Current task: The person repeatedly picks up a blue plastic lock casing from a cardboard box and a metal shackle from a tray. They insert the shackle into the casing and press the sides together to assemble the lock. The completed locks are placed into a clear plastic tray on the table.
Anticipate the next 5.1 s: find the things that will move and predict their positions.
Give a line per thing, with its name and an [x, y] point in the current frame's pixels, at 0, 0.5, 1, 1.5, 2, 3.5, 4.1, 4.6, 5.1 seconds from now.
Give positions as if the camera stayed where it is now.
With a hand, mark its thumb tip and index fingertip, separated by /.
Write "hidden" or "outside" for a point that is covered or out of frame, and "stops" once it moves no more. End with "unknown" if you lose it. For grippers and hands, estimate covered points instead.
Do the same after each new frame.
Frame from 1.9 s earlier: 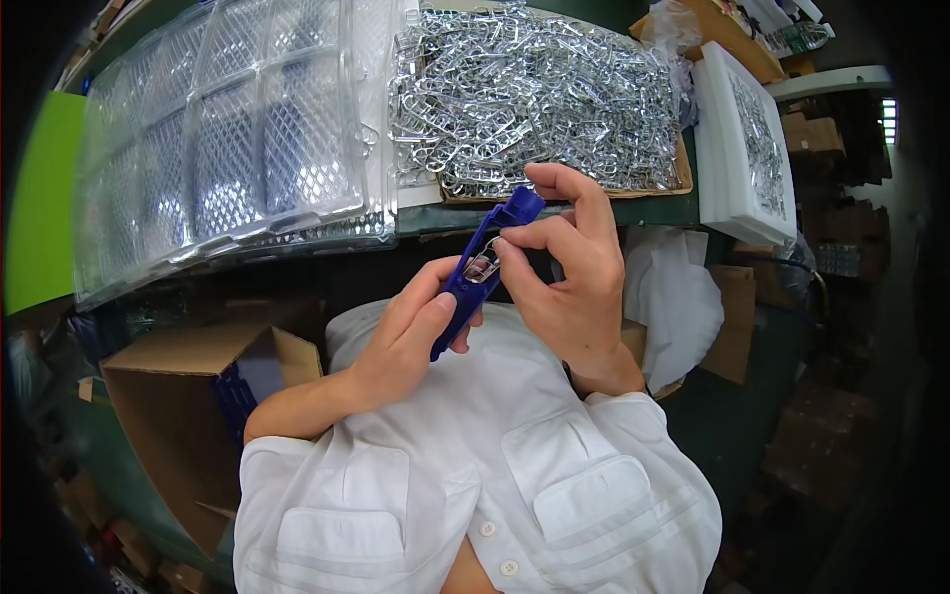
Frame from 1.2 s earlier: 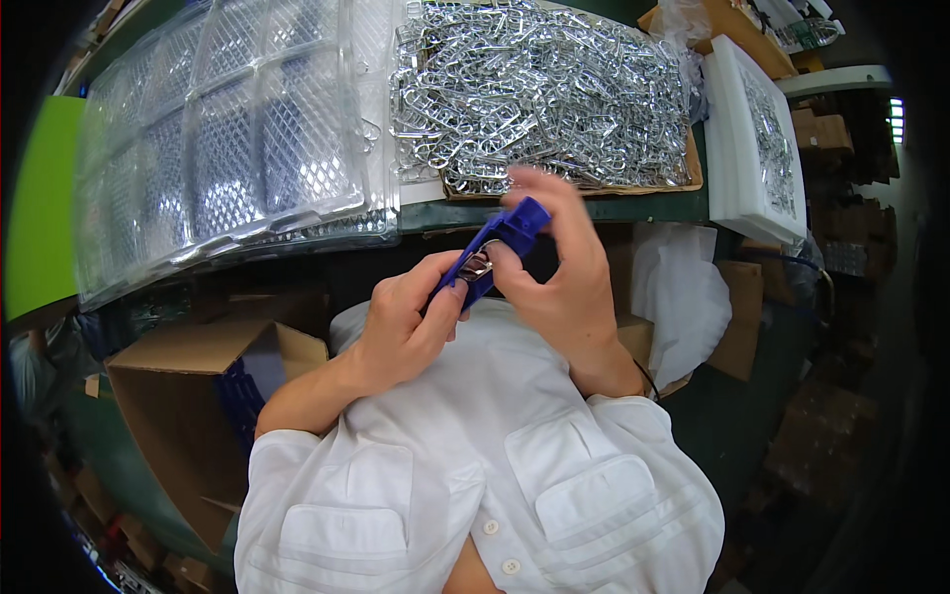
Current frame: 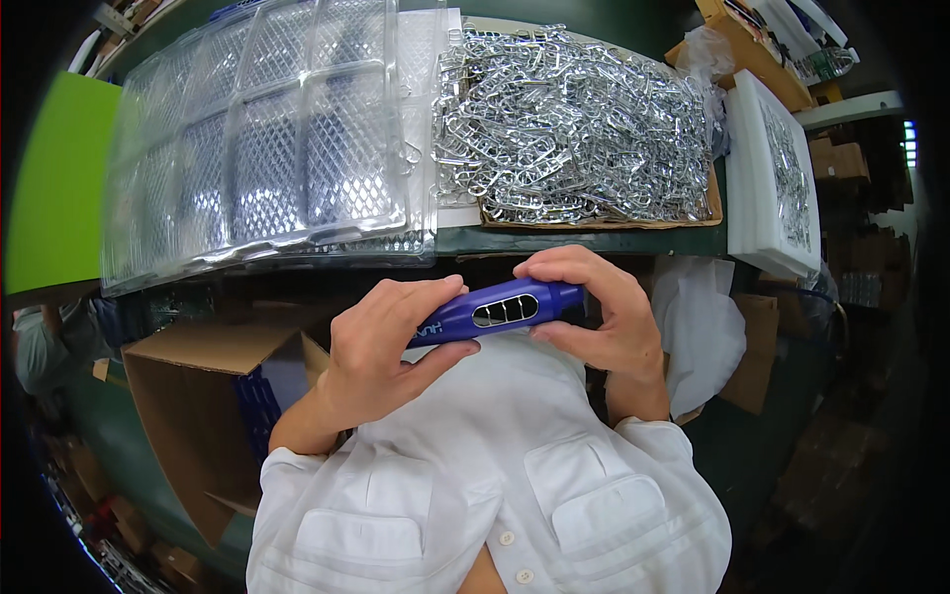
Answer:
blue plastic casing: [490, 312] [508, 215] outside stops
blue plastic casing: hidden hidden hidden hidden hidden [219, 425] [507, 297] [505, 289] [502, 281]
silver metal insert: [505, 310] [562, 214] outside hidden hidden hidden hidden hidden hidden
silver metal insert: hidden hidden hidden hidden [568, 69] [590, 239] [528, 300] [509, 291] [499, 285]
left hand: [465, 345]/[456, 278] [387, 340]/[323, 269] [204, 419]/[192, 410] [279, 380]/[275, 376] [265, 360]/[255, 355] [223, 431]/[225, 410] [502, 335]/[513, 303] [496, 322]/[505, 293] [492, 294]/[505, 291]
right hand: [536, 335]/[532, 268] [580, 245]/[588, 181] outside [463, 111]/[463, 99] [584, 61]/[586, 68] [610, 243]/[615, 218] [557, 288]/[568, 276] [533, 268]/[545, 246] [515, 270]/[530, 232]

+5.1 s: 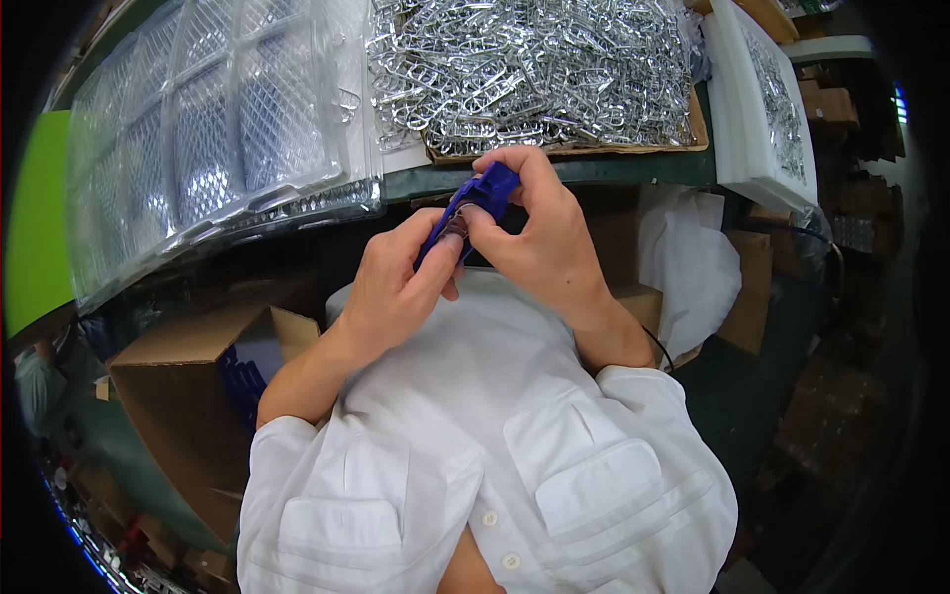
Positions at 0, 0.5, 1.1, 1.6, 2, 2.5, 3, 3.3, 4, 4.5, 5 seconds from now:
blue plastic casing: [460, 223] [458, 225] [421, 262] [399, 248] outside outside stops
silver metal insert: [456, 227] [460, 219] [440, 259] [410, 244] outside hidden hidden hidden hidden hidden hidden
silver metal insert: hidden hidden hidden hidden hidden hidden hidden outside [543, 73] [531, 173] [645, 203]
left hand: [448, 238]/[464, 234] [449, 238]/[469, 233] [410, 298]/[385, 221] [390, 294]/[366, 224] [260, 395]/[232, 386] [228, 419]/[220, 414] [286, 369]/[282, 367] [237, 350]/[230, 344] [279, 358]/[274, 342] [264, 348]/[258, 343] [207, 412]/[222, 396]
right hand: [472, 208]/[485, 164] [473, 204]/[484, 168] [493, 278]/[470, 208] [464, 264]/[436, 194] outside outside outside outside [504, 158]/[490, 113] [525, 191]/[520, 132] [662, 201]/[663, 185]

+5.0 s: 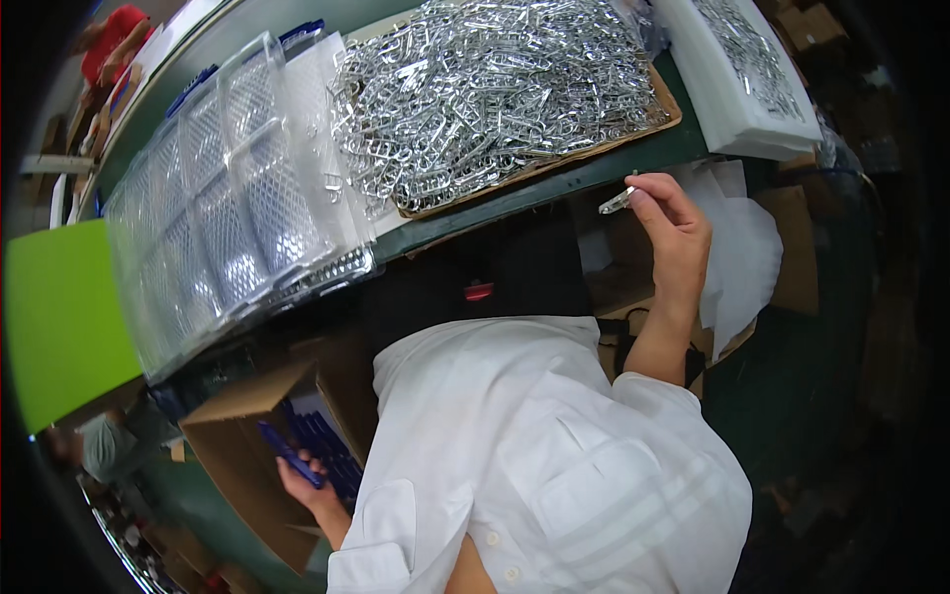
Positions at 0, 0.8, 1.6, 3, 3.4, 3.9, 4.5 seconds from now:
blue plastic casing: [292, 454] [466, 299] [458, 290] [454, 273] [452, 265] [457, 271] [452, 275]
silver metal insert: [617, 200] [466, 301] [454, 296] [436, 274] [462, 251] [446, 270] [450, 281]
left hand: [276, 457]/[288, 443] [453, 336]/[467, 294] [448, 311]/[463, 289] [451, 281]/[459, 264] [450, 282]/[461, 248] [447, 297]/[461, 260] [452, 302]/[463, 272]
right hand: [634, 194]/[632, 177] [484, 282]/[488, 272] [471, 264]/[476, 213] [453, 263]/[458, 247] [479, 239]/[481, 227] [471, 245]/[474, 234] [464, 260]/[469, 258]

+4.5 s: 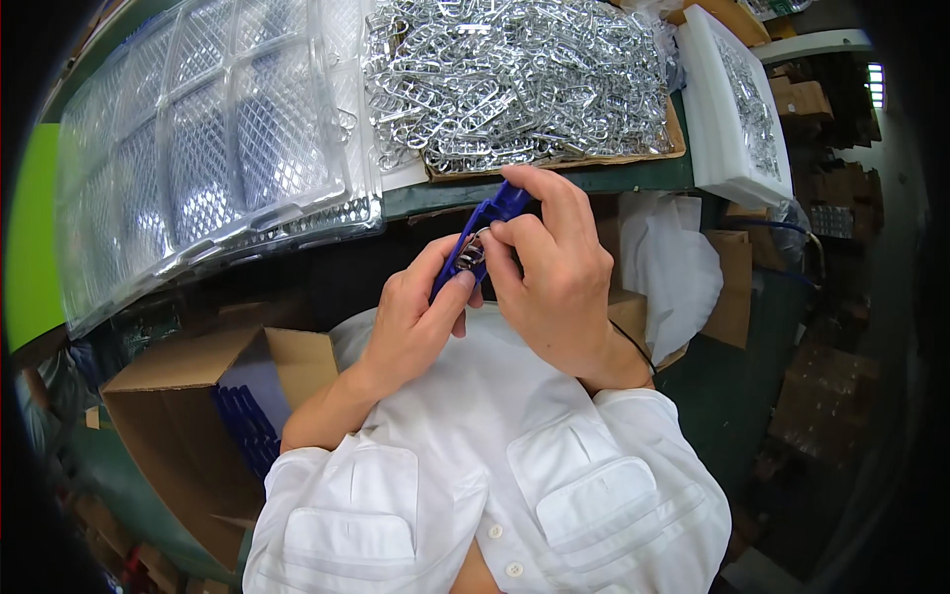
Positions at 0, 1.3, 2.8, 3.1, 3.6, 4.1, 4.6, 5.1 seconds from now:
blue plastic casing: [472, 248] [468, 314] outside outside stops
silver metal insert: [471, 254] [481, 314] outside outside outside hidden hidden hidden
left hand: [464, 277]/[477, 247] [444, 352]/[428, 275] [223, 419]/[197, 403] [212, 434]/[197, 422] [262, 374]/[247, 367] [263, 363]/[248, 354] [250, 386]/[233, 376] [240, 368]/[228, 367]
right hand: [497, 233]/[510, 232] [519, 350]/[505, 273] outside outside [395, 138]/[397, 128] [480, 31]/[480, 24] [577, 16]/outside [604, 85]/[598, 63]

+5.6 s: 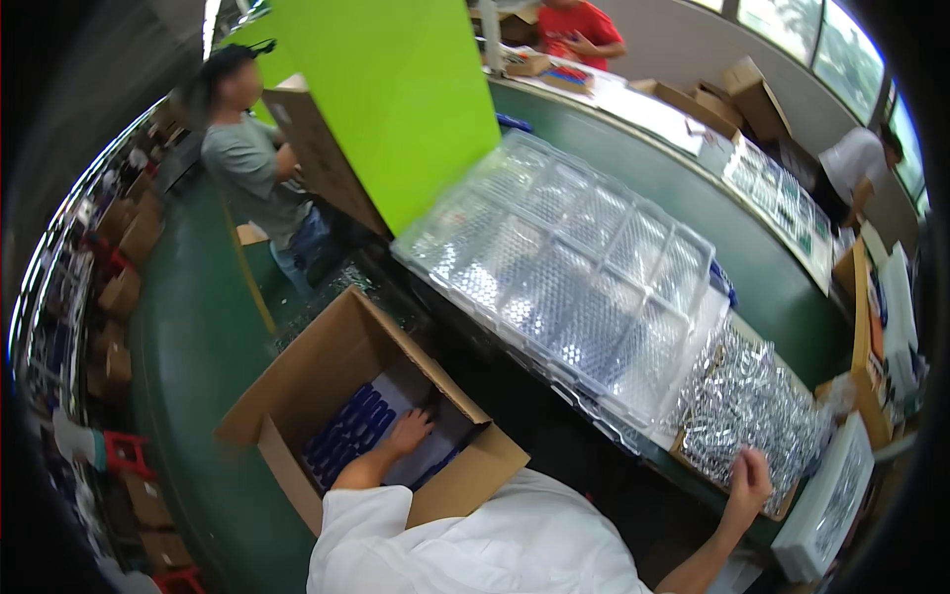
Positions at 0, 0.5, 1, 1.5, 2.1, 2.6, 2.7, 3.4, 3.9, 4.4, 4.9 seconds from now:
blue plastic casing: hidden hidden [413, 435] [638, 494] [661, 512] [661, 499] [655, 500] [667, 511] [654, 507] [785, 306] [740, 269]
silver metal insert: hidden hidden [720, 484] [709, 516] [677, 511] [665, 501] [659, 501] [665, 506] [671, 510] [795, 311] [758, 279]
left hand: [425, 432]/[435, 422] [457, 418]/[449, 403] [432, 425]/[457, 417] [648, 506]/[666, 482] [643, 524]/[666, 505] [654, 507]/[669, 497] [652, 506]/[659, 501] [647, 513]/[666, 493] [633, 514]/[665, 479] [387, 384]/[398, 381] [366, 419]/[367, 413]
right hand: [739, 464]/[742, 454] [747, 468]/[750, 463] [721, 491]/[725, 479] [714, 518]/[728, 503] [687, 512]/[698, 509] [677, 499]/[694, 484] [670, 498]/[686, 485] [673, 529]/[701, 498] [670, 531]/[702, 501] [795, 328]/[809, 317] [758, 352]/[756, 344]

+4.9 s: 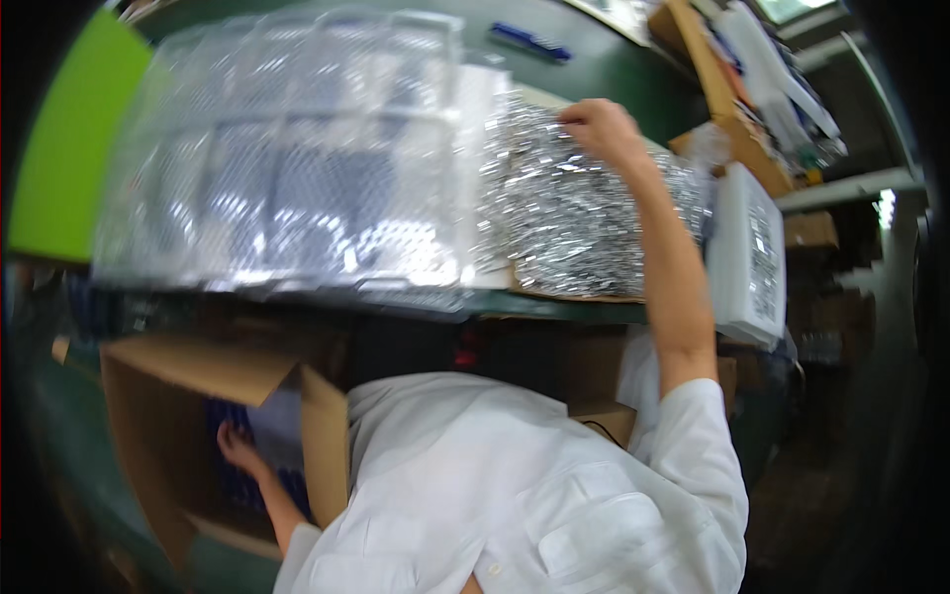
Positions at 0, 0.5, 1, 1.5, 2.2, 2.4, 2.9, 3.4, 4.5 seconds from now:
blue plastic casing: hidden hidden [251, 402] [310, 389] [468, 347] [489, 362] [497, 349] [489, 336] [493, 369]
silver metal insert: hidden [641, 115] [658, 253] [615, 309] [553, 361] [537, 372] [520, 357] [510, 349] [524, 370]
left hand: [230, 425]/[226, 418] [245, 416]/[233, 412] [252, 399]/[245, 405] [258, 397]/[249, 376] [474, 372]/[496, 337] [491, 399]/[518, 356] [502, 371]/[507, 363] [495, 359]/[491, 361] [479, 399]/[495, 352]
right hand: [577, 127]/[571, 118] [647, 125]/[647, 109] [672, 250]/[669, 228] [625, 305]/[628, 285] [571, 351]/[585, 339] [555, 359]/[569, 353] [546, 347]/[568, 334] [527, 336]/[538, 320] [547, 387]/[549, 341]

